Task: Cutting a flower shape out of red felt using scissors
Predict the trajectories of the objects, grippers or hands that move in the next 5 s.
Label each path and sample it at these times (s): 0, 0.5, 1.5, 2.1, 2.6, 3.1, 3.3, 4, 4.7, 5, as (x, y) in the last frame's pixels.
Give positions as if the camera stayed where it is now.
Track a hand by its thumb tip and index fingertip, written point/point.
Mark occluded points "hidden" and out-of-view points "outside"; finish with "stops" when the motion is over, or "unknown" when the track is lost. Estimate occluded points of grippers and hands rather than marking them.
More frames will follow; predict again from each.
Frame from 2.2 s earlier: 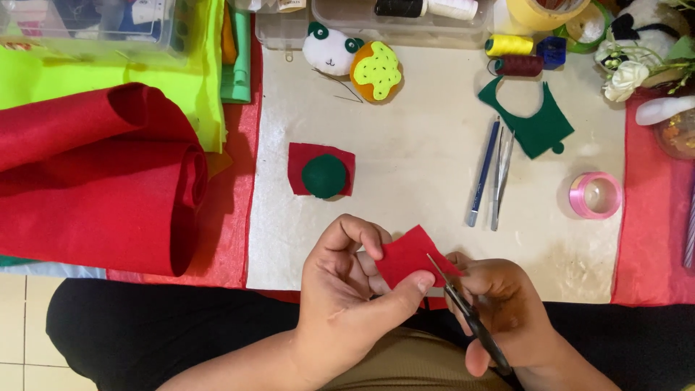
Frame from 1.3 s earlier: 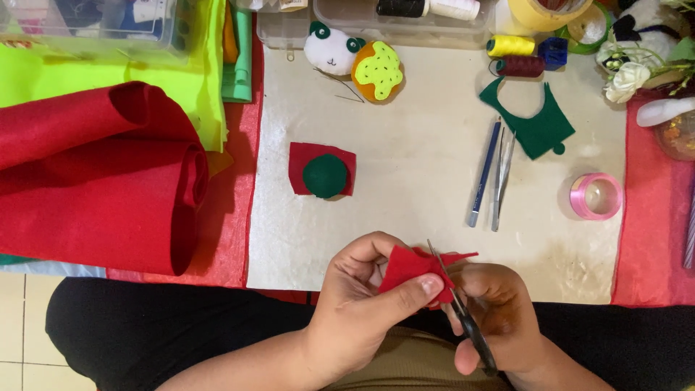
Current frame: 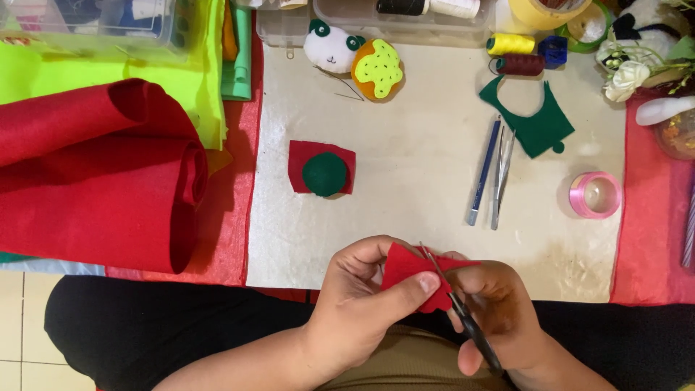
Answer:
small red felt cutout: (416, 275) (420, 274) (428, 281) (420, 276) (416, 273) (419, 272) (418, 271) (409, 266) (404, 256) (408, 266)
left hand: (434, 277)/(422, 278) (434, 278)/(423, 277) (439, 285)/(418, 286) (432, 281)/(418, 278) (429, 279)/(413, 278) (434, 283)/(411, 284) (434, 283)/(412, 282) (426, 278)/(401, 280) (422, 272)/(410, 266) (433, 281)/(419, 277)
right hand: (472, 368)/(471, 326) (456, 363)/(453, 327) (446, 364)/(446, 335) (452, 362)/(460, 336) (464, 367)/(468, 333) (466, 365)/(467, 284) (467, 366)/(469, 284) (468, 369)/(487, 328) (467, 367)/(489, 326) (474, 369)/(462, 293)

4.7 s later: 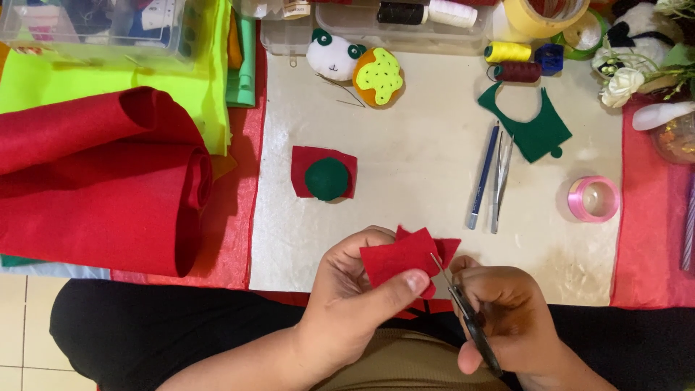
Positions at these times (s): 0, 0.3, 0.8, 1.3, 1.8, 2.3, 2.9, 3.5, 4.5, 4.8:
small red felt cutout: (404, 260) (408, 269) (407, 269) (406, 266) (405, 261) (405, 256) (413, 260) stops
black-handled scissors: (467, 315) (469, 321) (471, 323) (469, 319) (468, 318) (467, 319) (471, 326) (470, 322) (475, 327) (463, 325)
left hand: (421, 274)/(410, 269) (432, 283)/(419, 280) (431, 283)/(416, 282) (429, 281)/(415, 283) (425, 278)/(415, 279) (420, 274)/(422, 258) (428, 278)/(432, 262) (427, 279)/(425, 266) (432, 284)/(429, 282) (429, 278)/(433, 263)
right hand: (466, 368)/(489, 329) (473, 371)/(462, 295) (478, 379)/(480, 336) (470, 377)/(487, 333) (469, 373)/(491, 329) (470, 370)/(496, 324) (481, 378)/(484, 334) (480, 373)/(493, 330) (493, 379)/(495, 329) (467, 377)/(480, 334)

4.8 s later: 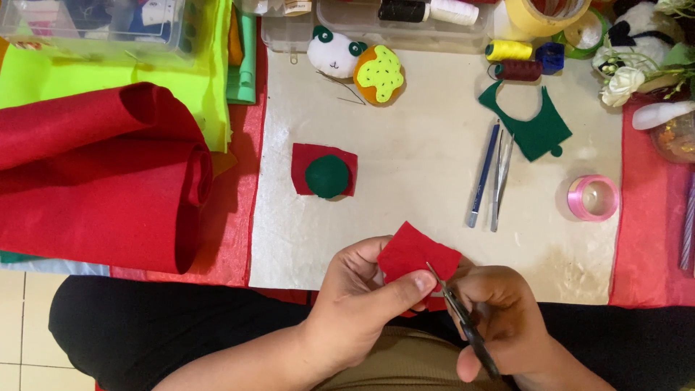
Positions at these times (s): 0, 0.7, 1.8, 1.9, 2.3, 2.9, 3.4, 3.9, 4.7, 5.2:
small red felt cutout: (416, 257) (432, 263) (431, 266) (432, 266) (437, 271) (436, 272) (435, 272) (435, 271) (423, 260) (426, 266)
black-handled scissors: (464, 323) (484, 313) (480, 314) (481, 312) (478, 309) (475, 312) (469, 308) (473, 308) (480, 302) (477, 317)
left hand: (430, 276)/(433, 261) (419, 263)/(420, 262) (428, 275)/(409, 261) (430, 276)/(412, 266) (436, 283)/(413, 270) (437, 284)/(411, 273) (436, 281)/(411, 273) (433, 279)/(412, 269) (419, 266)/(400, 253) (418, 265)/(399, 255)
right hand: (467, 373)/(480, 331) (505, 360)/(475, 323) (489, 360)/(471, 284) (492, 359)/(476, 307) (488, 354)/(465, 311) (483, 361)/(464, 326) (470, 352)/(468, 328) (471, 354)/(475, 331) (486, 358)/(501, 322) (479, 364)/(476, 286)

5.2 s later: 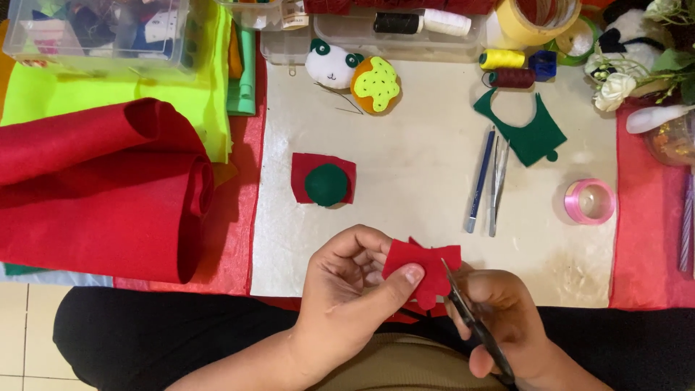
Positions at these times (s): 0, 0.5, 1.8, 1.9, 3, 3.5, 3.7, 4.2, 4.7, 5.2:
small red felt cutout: (424, 272) (426, 274) (413, 261) (418, 257) (419, 267) (421, 264) (420, 264) (442, 303) outside outside
black-handled scissors: (475, 321) (473, 318) (474, 311) (476, 308) (462, 319) (467, 316) (473, 317) (506, 368) outside outside
left hand: (415, 271)/(396, 262) (419, 273)/(400, 268) (402, 259)/(386, 243) (402, 265)/(376, 240) (439, 296)/(428, 269) (438, 297)/(418, 261) (437, 298)/(420, 256) (459, 343)/(449, 289) outside/(502, 381) outside
right hand: (478, 369)/(474, 291) (475, 363)/(475, 290) (478, 357)/(502, 324) (475, 354)/(499, 327) (462, 362)/(464, 339) (467, 364)/(484, 336) (476, 366)/(494, 328) outside/(478, 366) outside outside

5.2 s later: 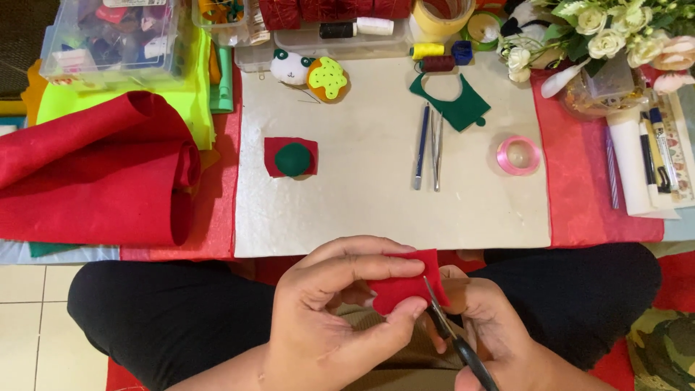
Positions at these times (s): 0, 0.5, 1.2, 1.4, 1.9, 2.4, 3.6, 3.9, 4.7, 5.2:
small red felt cutout: (406, 282) (419, 305) (423, 338) (419, 343) (415, 353) (414, 351) (437, 318) (434, 321) stops
black-handled scissors: (455, 338) (470, 353) (484, 374) (482, 379) (477, 383) (472, 383) (490, 376) (497, 380) (486, 370) (473, 368)
left hand: (424, 303)/(418, 266) (439, 328)/(435, 286) (442, 362)/(448, 319) (435, 368)/(444, 326) (428, 386)/(441, 341) (425, 382)/(441, 344) (425, 344)/(390, 256) (431, 339)/(405, 264) (445, 353)/(427, 283) (458, 361)/(438, 287)
right hand: (476, 384)/(442, 354) outside/(476, 375) outside/(511, 375) outside/(519, 382) outside/(520, 377) outside/(511, 382) outside/(510, 367) outside/(505, 364) outside/(495, 376) outside/(478, 378)

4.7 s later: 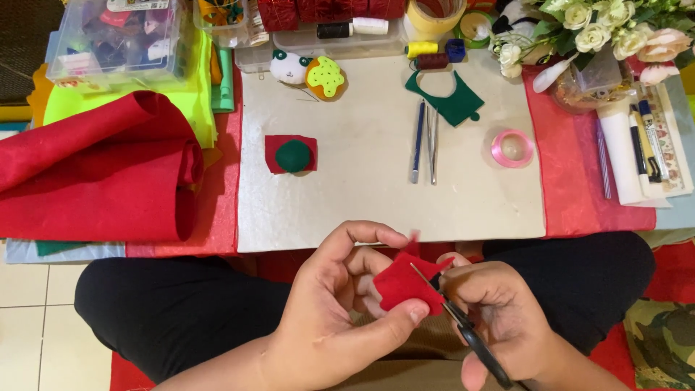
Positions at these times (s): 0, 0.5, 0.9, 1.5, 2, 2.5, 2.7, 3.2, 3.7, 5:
small red felt cutout: (408, 285) (409, 284) (414, 284) (418, 297) (415, 301) (415, 301) (411, 301) (409, 303) (409, 301) (382, 290)
black-handled scissors: (464, 326) (452, 325) (453, 324) (455, 331) (452, 331) (450, 331) (449, 329) (457, 334) stops
left hand: (422, 310)/(405, 247) (433, 314)/(414, 249) (415, 292)/(402, 287) (422, 300)/(402, 303) (422, 304)/(396, 309) (419, 303)/(390, 307) (415, 305)/(390, 306) (412, 303)/(394, 306) (412, 305)/(389, 308) (389, 298)/(373, 281)
right hand: (478, 382)/(477, 336) (458, 381)/(460, 339) (461, 380)/(461, 342) (471, 384)/(450, 346) (466, 385)/(455, 346) (462, 382)/(454, 347) (459, 386)/(455, 344) (467, 383)/(421, 322) (461, 384)/(467, 339) (465, 381)/(490, 333)

